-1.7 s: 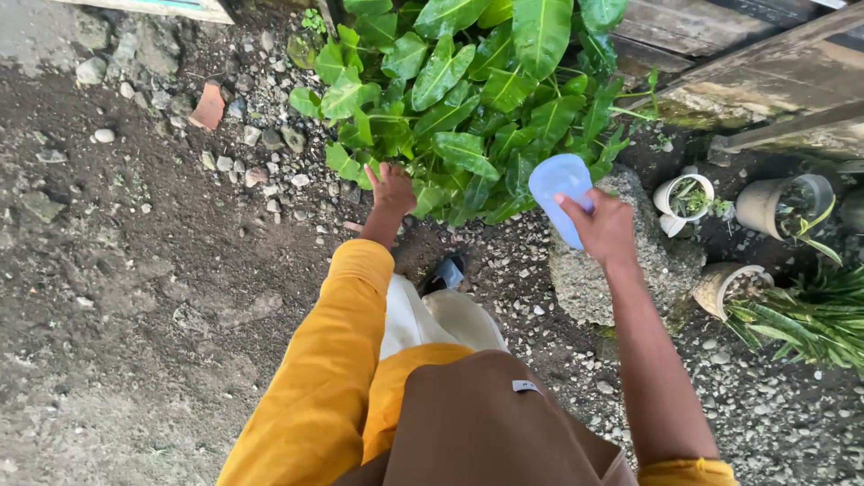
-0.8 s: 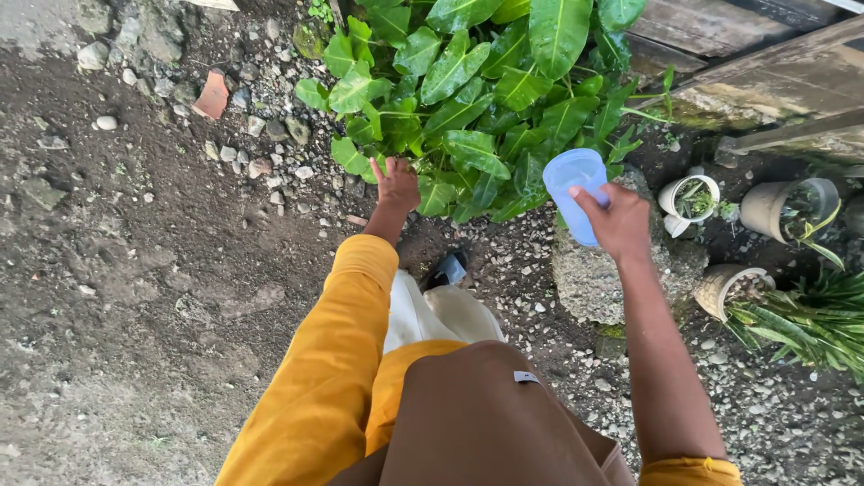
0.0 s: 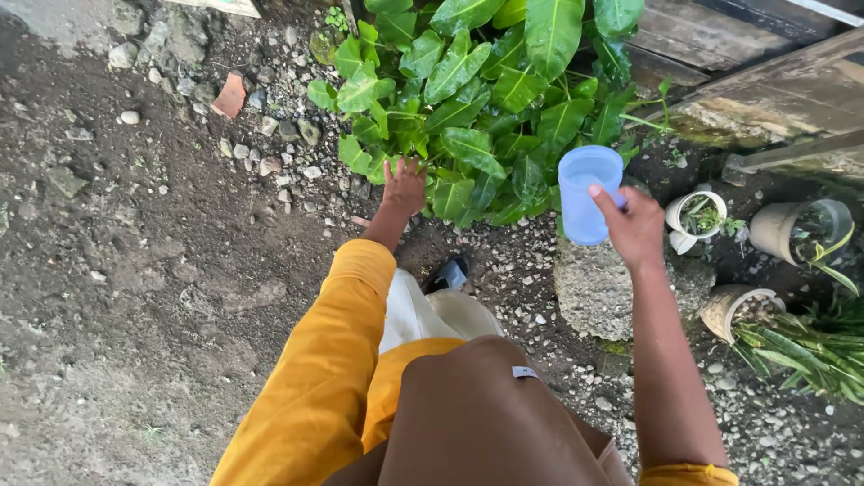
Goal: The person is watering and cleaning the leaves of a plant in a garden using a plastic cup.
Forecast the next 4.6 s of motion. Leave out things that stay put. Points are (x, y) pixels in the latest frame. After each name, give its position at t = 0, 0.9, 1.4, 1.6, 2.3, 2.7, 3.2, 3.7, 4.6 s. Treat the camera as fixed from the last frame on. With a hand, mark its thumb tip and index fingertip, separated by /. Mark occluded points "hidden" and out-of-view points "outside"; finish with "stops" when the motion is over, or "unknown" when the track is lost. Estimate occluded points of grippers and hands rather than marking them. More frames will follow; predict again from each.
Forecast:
translucent blue plastic cup: (590, 193) (567, 234) (579, 290) (590, 308) (599, 288) (594, 203) (639, 223) (635, 268) (643, 194)
left hand: (415, 193)/(424, 168) (381, 275)/(374, 238) (334, 329)/(326, 298) (332, 323)/(323, 295) (423, 154)/(424, 103) (449, 110)/(464, 80) (429, 217)/(439, 190) (429, 262)/(436, 236) (572, 139)/(576, 128)
right hand: (589, 192)/(607, 217) (563, 236)/(585, 251) (586, 283)/(594, 299) (592, 304)/(600, 321) (599, 289)/(615, 288) (589, 203)/(610, 199) (641, 218)/(657, 229) (633, 266)/(648, 280) (641, 187)/(665, 203)

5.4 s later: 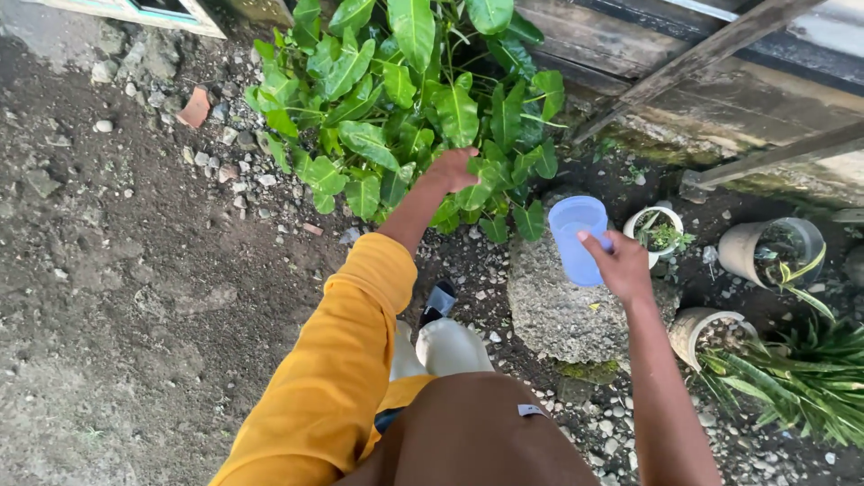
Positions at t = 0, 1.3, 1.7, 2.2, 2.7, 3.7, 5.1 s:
translucent blue plastic cup: (581, 238) (562, 271) (542, 184) (554, 142) (578, 273) (535, 281) (560, 233)
left hand: (477, 182)/(475, 155) (417, 196)/(418, 206) (411, 198)/(412, 207) (404, 201)/(410, 207) (402, 194)/(406, 200) (418, 144)/(429, 140) (401, 147)/(399, 146)
right hand: (577, 240)/(595, 263) (557, 275)/(575, 295) (537, 194)/(563, 205) (544, 147)/(572, 162) (573, 282)/(582, 304) (540, 291)/(536, 310) (564, 237)/(568, 261)

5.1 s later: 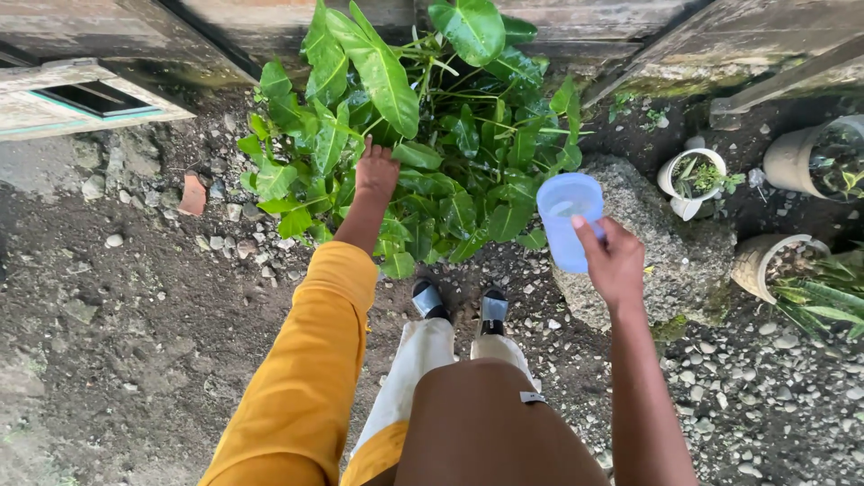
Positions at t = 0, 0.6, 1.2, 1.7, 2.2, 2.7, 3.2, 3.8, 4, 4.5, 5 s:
translucent blue plastic cup: (571, 220) (627, 300) (681, 304) (720, 293) (695, 240) (699, 223) (740, 272) (739, 265) (734, 250) (748, 153) (744, 197)
left hand: (391, 165)/(390, 164) (394, 171)/(415, 150) (529, 216)/(552, 187) (490, 228)/(489, 218) (475, 235)/(472, 234) (466, 226)/(466, 226) (456, 224)/(452, 228) (463, 228)/(459, 232) stops
right hand: (575, 224)/(587, 246) (631, 300)/(633, 320) (688, 302)/(685, 322) (717, 300)/(724, 317) (665, 250)/(682, 255) (697, 231)/(711, 245) (740, 274)/(744, 290) (733, 271)/(744, 285) (711, 250)/(727, 261) (712, 162)/(737, 168) (745, 197)/(754, 215)

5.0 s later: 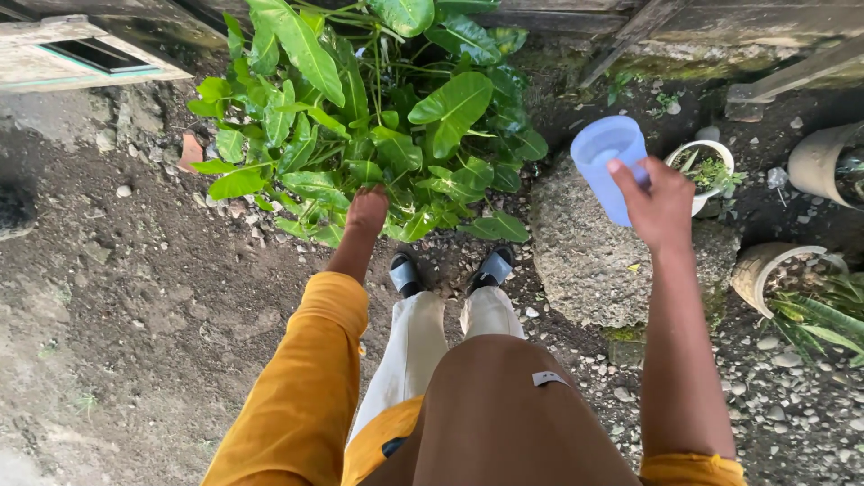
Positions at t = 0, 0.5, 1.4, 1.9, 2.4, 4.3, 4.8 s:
translucent blue plastic cup: (613, 166) (615, 206) (507, 109) hidden hidden hidden hidden
left hand: (375, 204)/(378, 206) (378, 205)/(381, 206) (392, 209)/(397, 207) (392, 211)/(400, 203) (398, 208)/(403, 207) outside outside
right hand: (610, 165)/(627, 187) (611, 209)/(630, 226) (470, 133)/(494, 123) unknown

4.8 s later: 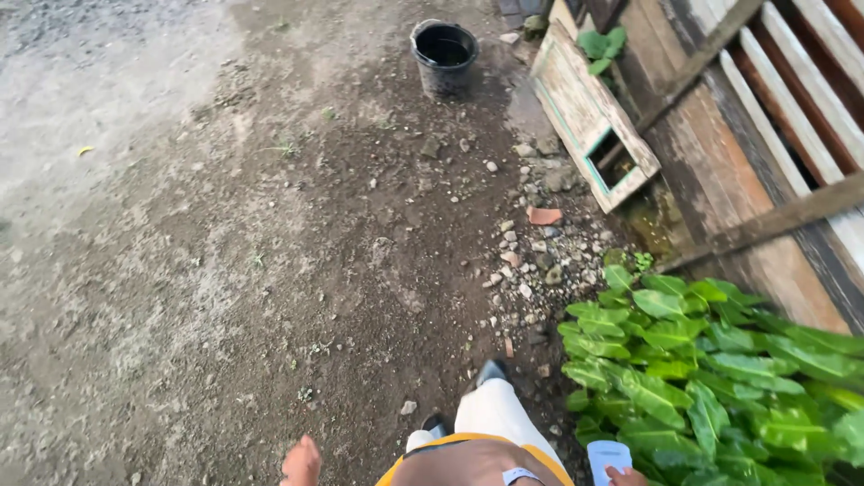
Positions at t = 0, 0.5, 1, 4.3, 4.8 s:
translucent blue plastic cup: hidden (576, 361) (540, 202) (481, 44) (484, 103)
left hand: (303, 432)/(310, 447) (319, 388)/(315, 392) (366, 318)/(363, 329) unknown

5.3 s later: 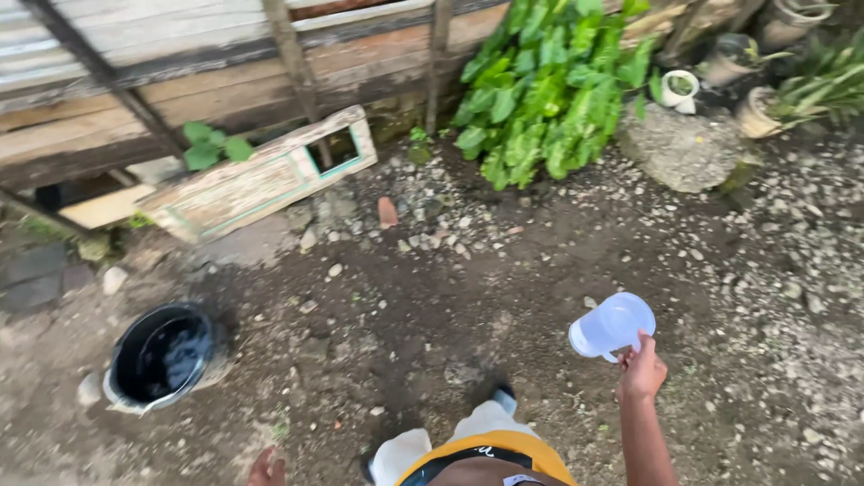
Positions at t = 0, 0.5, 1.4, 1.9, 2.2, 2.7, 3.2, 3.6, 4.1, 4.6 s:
translucent blue plastic cup: (613, 327) (695, 313) (769, 290) (794, 202) (798, 157) (808, 19) outside outside outside outside
left hand: (283, 452)/(273, 434) (366, 391)/(354, 382) (454, 230)/(446, 226) (528, 132)/(523, 124) (536, 135)/(531, 128) (547, 113)/(535, 109) (558, 11)/(546, 13) outside outside outside
right hand: (648, 335)/(635, 342) (732, 327)/(722, 334) (813, 299)/(795, 304) (830, 210)/(814, 213) (836, 160)/(821, 167) (839, 18)/(823, 27) outside outside outside outside

